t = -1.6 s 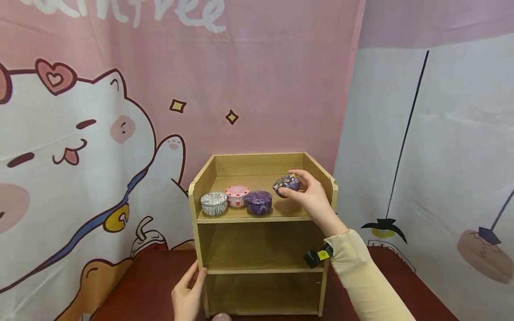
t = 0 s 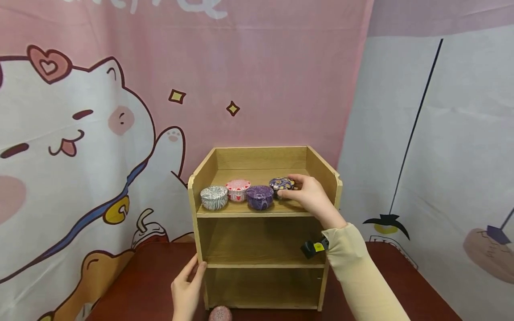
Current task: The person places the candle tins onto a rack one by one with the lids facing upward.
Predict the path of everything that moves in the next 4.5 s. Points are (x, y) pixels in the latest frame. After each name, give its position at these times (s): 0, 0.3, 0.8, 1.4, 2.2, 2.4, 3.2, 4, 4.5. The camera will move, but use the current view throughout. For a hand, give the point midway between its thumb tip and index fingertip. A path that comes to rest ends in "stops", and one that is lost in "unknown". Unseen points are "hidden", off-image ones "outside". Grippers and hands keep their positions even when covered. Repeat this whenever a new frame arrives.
right hand: (289, 184) (290, 182) (290, 182) (294, 177) (285, 234) (266, 265) (231, 299) (222, 316) (222, 318)

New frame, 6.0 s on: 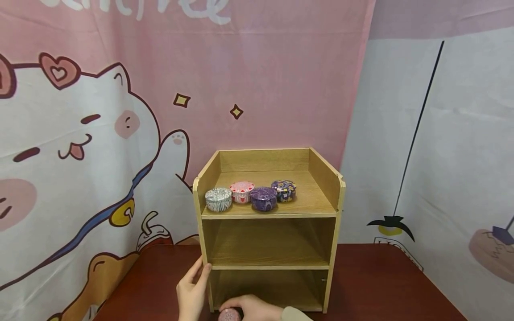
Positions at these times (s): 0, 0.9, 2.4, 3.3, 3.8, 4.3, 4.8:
pink candle tin with red hearts: (230, 316) (237, 314) (251, 307) (257, 299) (258, 296) (256, 289) (256, 284)
right hand: outside (237, 320) (251, 310) (256, 299) (259, 299) (257, 291) (258, 285)

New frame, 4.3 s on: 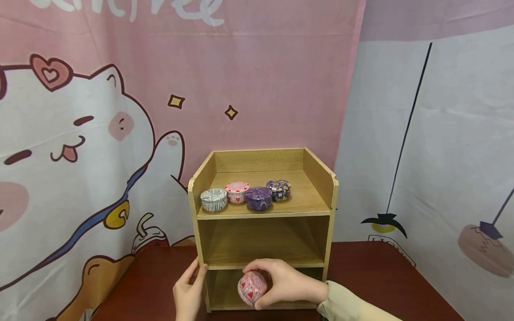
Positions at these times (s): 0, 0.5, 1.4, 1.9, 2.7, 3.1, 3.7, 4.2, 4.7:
pink candle tin with red hearts: (252, 288) (252, 283) (256, 275) (259, 272) (267, 260) (273, 254) (285, 242) (292, 235) (298, 226)
right hand: (253, 290) (254, 284) (257, 274) (261, 273) (268, 259) (276, 252) (289, 240) (297, 233) (304, 224)

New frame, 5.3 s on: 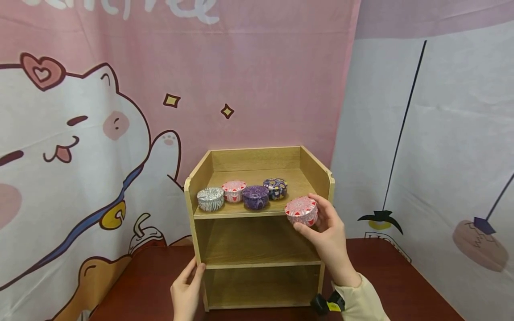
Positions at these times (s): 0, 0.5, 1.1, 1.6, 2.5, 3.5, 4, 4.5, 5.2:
pink candle tin with red hearts: (301, 212) (303, 209) (304, 203) (303, 201) (300, 199) stops
right hand: (308, 210) (308, 207) (309, 203) (308, 201) (308, 197) (308, 196) (311, 197) (308, 199) (318, 214)

